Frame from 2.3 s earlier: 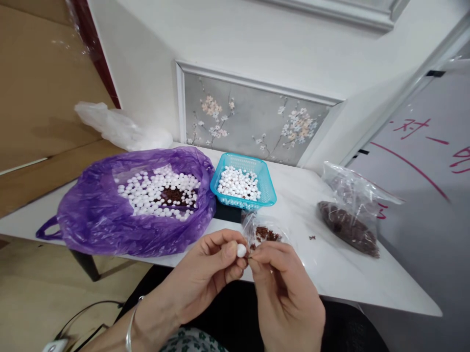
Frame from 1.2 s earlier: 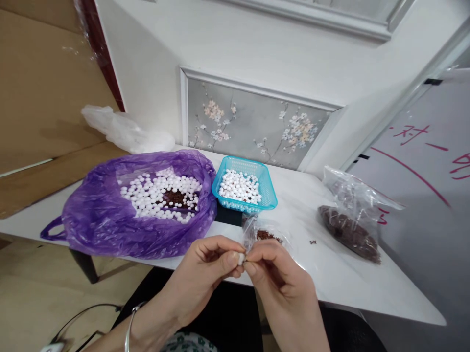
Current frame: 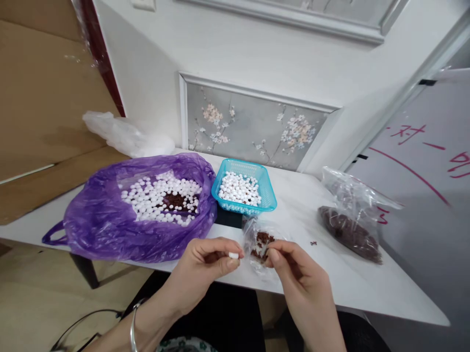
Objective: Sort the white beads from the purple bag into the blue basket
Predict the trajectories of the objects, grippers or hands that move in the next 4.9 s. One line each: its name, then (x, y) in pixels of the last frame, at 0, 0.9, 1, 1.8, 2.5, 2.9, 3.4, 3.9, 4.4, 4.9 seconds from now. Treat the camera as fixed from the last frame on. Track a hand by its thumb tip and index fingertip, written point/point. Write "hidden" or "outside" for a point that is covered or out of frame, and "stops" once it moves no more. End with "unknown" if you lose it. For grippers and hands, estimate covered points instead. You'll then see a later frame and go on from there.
white bead: hidden hidden hidden (227, 226) (244, 246) (245, 249) (241, 248) (242, 252) (242, 256) (238, 243)
small brown clip: hidden hidden hidden hidden hidden (251, 258) (251, 259) (247, 259) (247, 253) (240, 247)
left hand: (242, 261)/(241, 256) (184, 214)/(194, 217) (180, 217)/(190, 219) (229, 227)/(230, 221) (244, 246)/(246, 239) (244, 246)/(247, 242) (241, 240)/(247, 249) (243, 243)/(249, 252) (245, 250)/(248, 254) (240, 236)/(245, 240)
right hand: (271, 250)/(267, 252) (259, 246)/(249, 252) (258, 245)/(249, 252) (267, 241)/(265, 235) (271, 240)/(266, 237) (256, 263)/(260, 265) (254, 264)/(258, 266) (248, 262)/(247, 268) (244, 262)/(244, 269) (256, 256)/(259, 241)

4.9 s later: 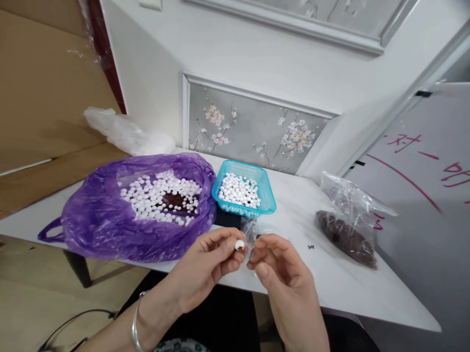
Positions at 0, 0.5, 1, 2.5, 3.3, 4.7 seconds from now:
white bead: hidden hidden hidden (228, 229) (255, 251) (254, 257)
left hand: (242, 237)/(246, 242) (244, 244)/(247, 241) (237, 175)/(231, 158) (229, 228)/(232, 223) (259, 257)/(263, 250) (251, 261)/(261, 255)
right hand: (257, 258)/(260, 243) (275, 251)/(269, 251) (259, 248)/(249, 250) (263, 247)/(261, 247) (266, 261)/(266, 260) (261, 260)/(259, 269)

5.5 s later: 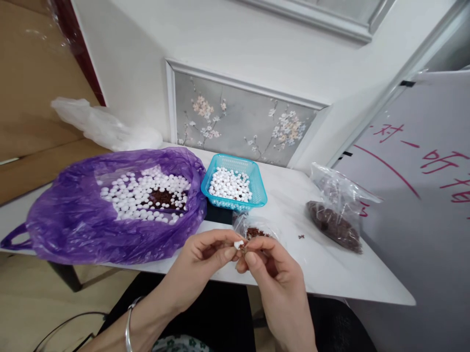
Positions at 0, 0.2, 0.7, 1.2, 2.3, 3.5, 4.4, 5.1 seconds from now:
white bead: (239, 244) (233, 240) (227, 244) (225, 238) (229, 251) hidden hidden hidden
left hand: (238, 250)/(245, 246) (236, 249)/(239, 240) (233, 249)/(231, 241) (232, 252)/(228, 236) (238, 266)/(238, 249) (153, 218)/(166, 219) (238, 234)/(243, 236) (240, 241)/(242, 240)
right hand: (248, 249)/(245, 253) (244, 251)/(240, 252) (249, 253)/(243, 257) (264, 238)/(254, 235) (250, 246)/(245, 249) (253, 241)/(243, 239) (248, 254)/(251, 255) (246, 251)/(245, 259)

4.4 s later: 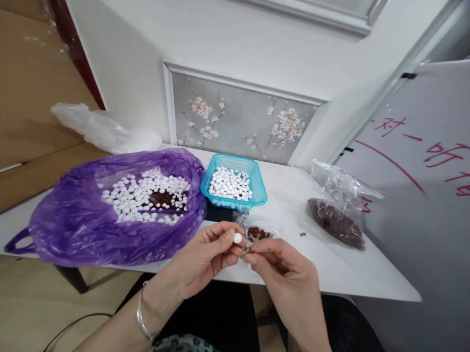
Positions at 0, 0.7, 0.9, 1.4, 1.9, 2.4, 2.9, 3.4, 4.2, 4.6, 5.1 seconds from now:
white bead: (237, 238) (239, 242) (239, 244) (238, 250) (239, 248) (232, 242) (225, 246) (223, 182) hidden hidden hidden
small brown clip: (246, 250) (243, 248) hidden hidden hidden (231, 248) hidden hidden hidden hidden hidden
left hand: (237, 233)/(242, 235) (239, 240)/(242, 239) (240, 242)/(243, 241) (243, 248)/(246, 249) (242, 248)/(246, 249) (235, 247)/(240, 241) (233, 251)/(232, 242) (226, 193)/(227, 180) (154, 218)/(159, 219) (163, 214)/(171, 214) (227, 231)/(230, 230)
right hand: (248, 253)/(250, 254) (245, 250)/(244, 258) (243, 251)/(245, 257) (239, 252)/(246, 253) (237, 248)/(245, 251) (248, 252)/(246, 253) (260, 240)/(248, 238) (249, 247)/(242, 250) (253, 241)/(246, 246) (257, 237)/(249, 235) (254, 237)/(247, 238)

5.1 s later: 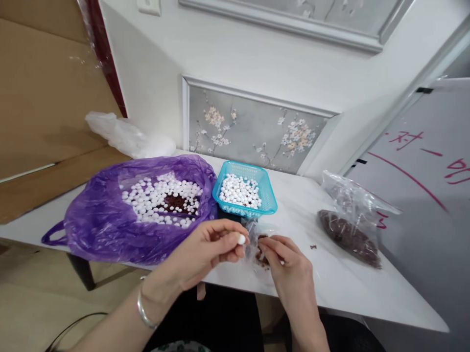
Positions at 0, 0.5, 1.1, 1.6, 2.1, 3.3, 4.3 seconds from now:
white bead: (241, 240) (254, 251) (255, 252) (254, 253) (253, 255) (247, 247) hidden
left hand: (242, 235)/(244, 235) (257, 254)/(257, 245) (260, 255)/(262, 252) (258, 257)/(258, 252) (256, 260)/(257, 255) (254, 254)/(253, 246) (190, 207)/(196, 209)
right hand: (265, 244)/(258, 244) (266, 263)/(266, 266) (262, 264)/(261, 266) (261, 261)/(260, 268) (259, 260)/(260, 269) (274, 252)/(269, 251) (260, 242)/(252, 250)

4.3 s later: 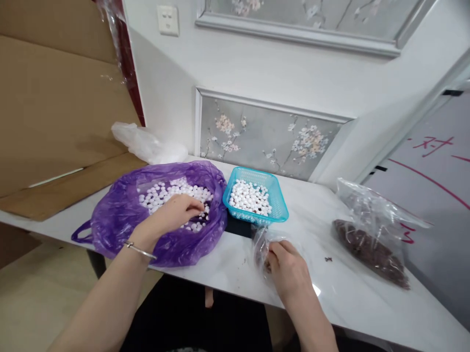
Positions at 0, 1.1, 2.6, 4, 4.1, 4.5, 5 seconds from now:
white bead: hidden (265, 242) (268, 254) (269, 258) (269, 257) (265, 245) (254, 242)
small brown clip: hidden hidden (275, 262) hidden hidden (266, 250) hidden
left hand: (203, 210)/(208, 212) (269, 243)/(270, 241) (269, 252)/(271, 249) (272, 258)/(272, 255) (273, 258)/(273, 256) (266, 246)/(268, 244) (260, 246)/(260, 239)
right hand: (271, 249)/(263, 256) (283, 252)/(276, 247) (279, 265)/(276, 269) (276, 261)/(274, 271) (275, 259)/(274, 266) (296, 256)/(289, 254) (273, 256)/(262, 256)

